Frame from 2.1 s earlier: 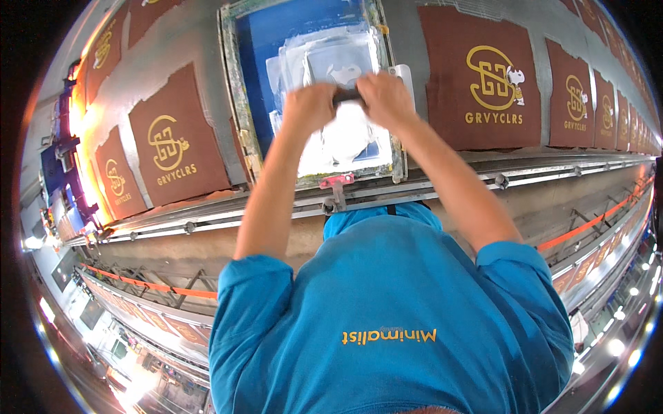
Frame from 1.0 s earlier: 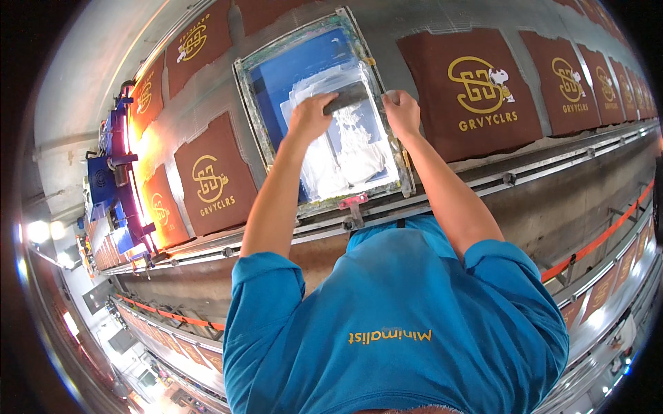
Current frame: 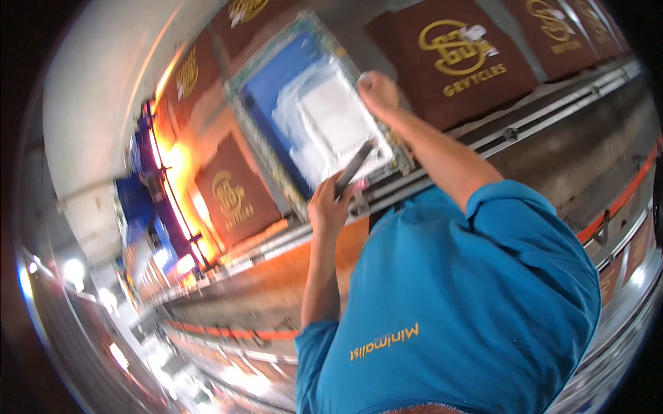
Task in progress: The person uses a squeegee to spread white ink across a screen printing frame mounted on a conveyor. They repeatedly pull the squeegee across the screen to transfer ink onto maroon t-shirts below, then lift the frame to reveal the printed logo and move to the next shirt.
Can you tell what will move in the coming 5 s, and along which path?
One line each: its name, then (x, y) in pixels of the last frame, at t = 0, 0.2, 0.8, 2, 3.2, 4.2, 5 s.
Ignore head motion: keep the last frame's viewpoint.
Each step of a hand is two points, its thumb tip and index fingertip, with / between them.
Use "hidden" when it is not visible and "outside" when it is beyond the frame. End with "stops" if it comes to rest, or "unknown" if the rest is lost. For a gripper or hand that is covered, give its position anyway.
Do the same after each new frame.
blue mesh screen printing frame: (314, 114) (316, 101) (346, 116) (422, 162) (391, 190) (321, 245) (150, 243)
dark grey squeegee: (352, 169) (309, 154) (298, 166) (351, 171) (333, 196) (272, 245) (166, 236)
left hand: (349, 187)/(340, 173) (293, 168)/(297, 175) (268, 168)/(293, 151) (316, 169)/(345, 163) (296, 193)/(331, 184) (242, 245)/(274, 226) (159, 235)/(174, 233)
right hand: (360, 82)/(364, 80) (358, 72)/(362, 75) (465, 133)/(465, 128) (522, 204)/(519, 199) (511, 202)/(508, 205) (482, 239)/(464, 233) (215, 257)/(237, 216)

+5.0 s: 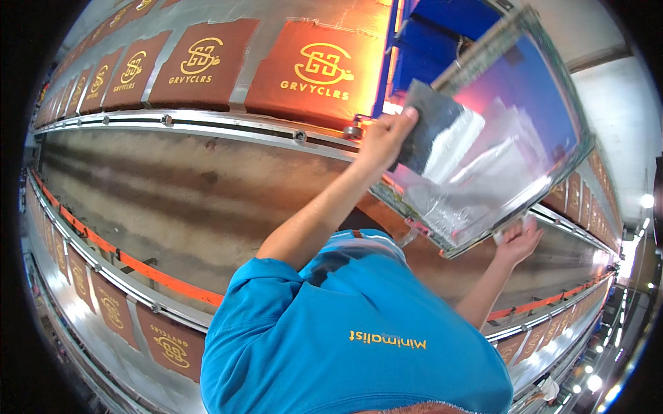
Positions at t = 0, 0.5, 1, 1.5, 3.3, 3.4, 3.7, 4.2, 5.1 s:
blue mesh screen printing frame: (487, 140) (358, 42) (341, 61) (340, 60) (341, 52) stops
dark grey squeegee: (437, 132) (269, 50) (280, 75) (288, 67) (357, 69) (354, 76) (353, 80) (347, 93) (363, 54)
left hand: (412, 111)/(416, 133) (248, 36)/(258, 49) (265, 58)/(271, 75) (287, 65)/(280, 71) (347, 70)/(343, 67) (343, 77)/(341, 75) (343, 84)/(336, 81) (333, 95)/(335, 90) (349, 55)/(358, 49)
right hand: (544, 229)/(531, 213) (432, 62)/(433, 60) (409, 81)/(410, 80) (393, 78)/(400, 79) (365, 74)/(369, 70) (363, 83)/(367, 78) (360, 86)/(365, 80) (361, 98)/(361, 93) (390, 72)/(394, 75)

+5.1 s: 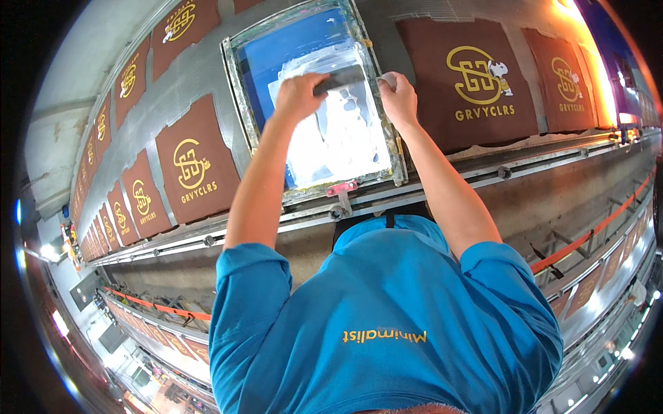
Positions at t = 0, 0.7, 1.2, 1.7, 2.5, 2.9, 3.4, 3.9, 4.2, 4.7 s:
blue mesh screen printing frame: (314, 98) (225, 142) (187, 164) (181, 165) (180, 167) (180, 167) (180, 167) (180, 163) (175, 168) (142, 194)
dark grey squeegee: (338, 80) (273, 177) (213, 200) (196, 128) (209, 177) (201, 144) (211, 199) (192, 146) (214, 205) (167, 223)
left hand: (324, 92)/(329, 76) (266, 192)/(265, 174) (202, 203)/(205, 198) (188, 140)/(190, 132) (206, 188)/(204, 182) (196, 151)/(196, 146) (206, 212)/(206, 197) (185, 158)/(186, 146) (213, 220)/(209, 203) (170, 236)/(163, 220)
right hand: (382, 80)/(388, 76) (290, 96)/(299, 86) (228, 143)/(236, 131) (221, 144)/(231, 132) (214, 180)/(213, 171) (207, 144)/(207, 138) (218, 142)/(227, 129) (222, 137)/(229, 130) (213, 136)/(223, 128) (166, 171)/(171, 164)

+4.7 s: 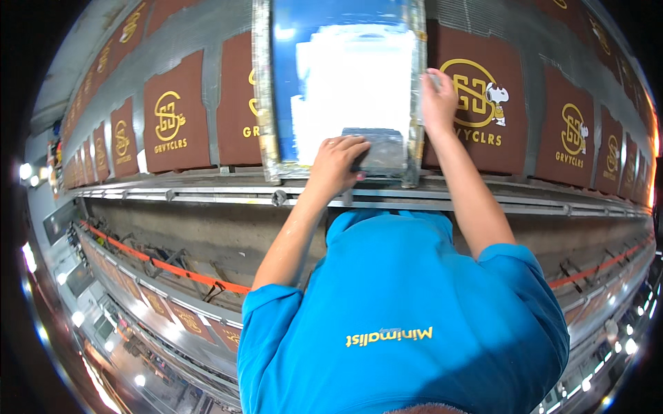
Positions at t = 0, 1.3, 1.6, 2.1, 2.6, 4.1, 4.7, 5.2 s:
blue mesh screen printing frame: (340, 78) (285, 82) (285, 85) (283, 85) (283, 85) (281, 75) (186, 103) (177, 113)
dark grey squeegee: (372, 151) (313, 142) (318, 50) (312, 55) (310, 60) (308, 132) (200, 147) (170, 154)
left hand: (358, 174)/(368, 142) (286, 147)/(299, 129) (298, 59)/(302, 50) (303, 67)/(301, 56) (301, 75)/(297, 67) (289, 142)/(301, 125) (197, 148)/(187, 141) (167, 161)/(161, 154)
right hand: (423, 76)/(429, 73) (354, 77)/(372, 71) (356, 80)/(371, 73) (319, 61)/(328, 52) (318, 67)/(326, 57) (361, 65)/(372, 60) (237, 79)/(248, 72) (203, 96)/(216, 86)

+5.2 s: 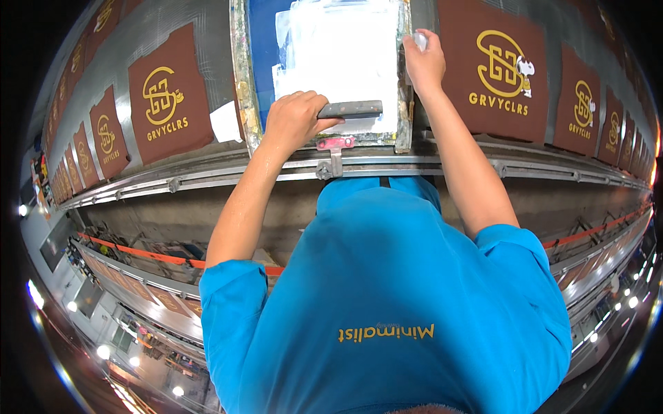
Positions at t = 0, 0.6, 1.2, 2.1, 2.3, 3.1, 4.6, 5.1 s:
blue mesh screen printing frame: (321, 52) (324, 53) (325, 50) (325, 50) (325, 50) (317, 39) (165, 100) (151, 102)
dark grey squeegee: (348, 112) (367, 37) outside (362, 25) (364, 93) (362, 27) (182, 124) (177, 58)
left hand: (340, 122)/(320, 111) (355, 49)/(337, 34) (349, 11)/(336, 5) (353, 34)/(340, 27) (341, 102)/(345, 88) (340, 34)/(351, 18) (175, 132)/(179, 116) (170, 69)/(166, 63)
right hand: (407, 39)/(419, 33) (406, 41)/(419, 35) (375, 1)/outside (376, 31)/(383, 24) (380, 103)/(381, 85) (410, 35)/(415, 32) (209, 73)/(226, 60) (198, 69)/(215, 52)

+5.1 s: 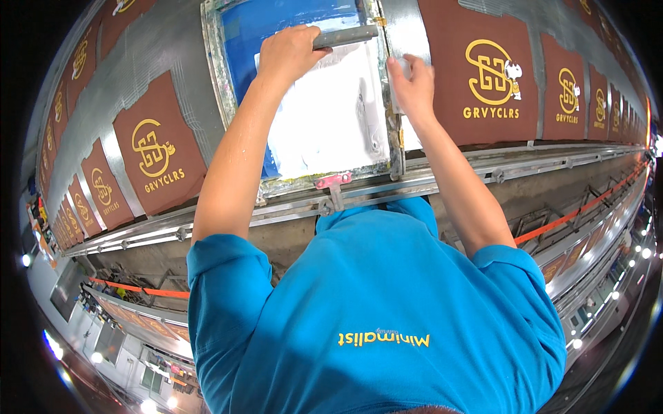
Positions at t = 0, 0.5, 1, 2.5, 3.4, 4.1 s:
blue mesh screen printing frame: (306, 88) (306, 87) (306, 87) (279, 90) (165, 141) (159, 152)
dark grey squeegee: (342, 37) (346, 109) (334, 31) (336, 161) (163, 157) (169, 107)
left hand: (329, 49)/(315, 40) (327, 117)/(325, 109) (329, 46)/(316, 38) (320, 186)/(328, 157) (157, 172)/(158, 159) (161, 120)/(160, 114)
right hand: (388, 61)/(409, 48) (363, 106)/(366, 103) (348, 35)/(357, 29) (376, 43)/(384, 37) (198, 121)/(212, 108) (175, 116)/(184, 98)

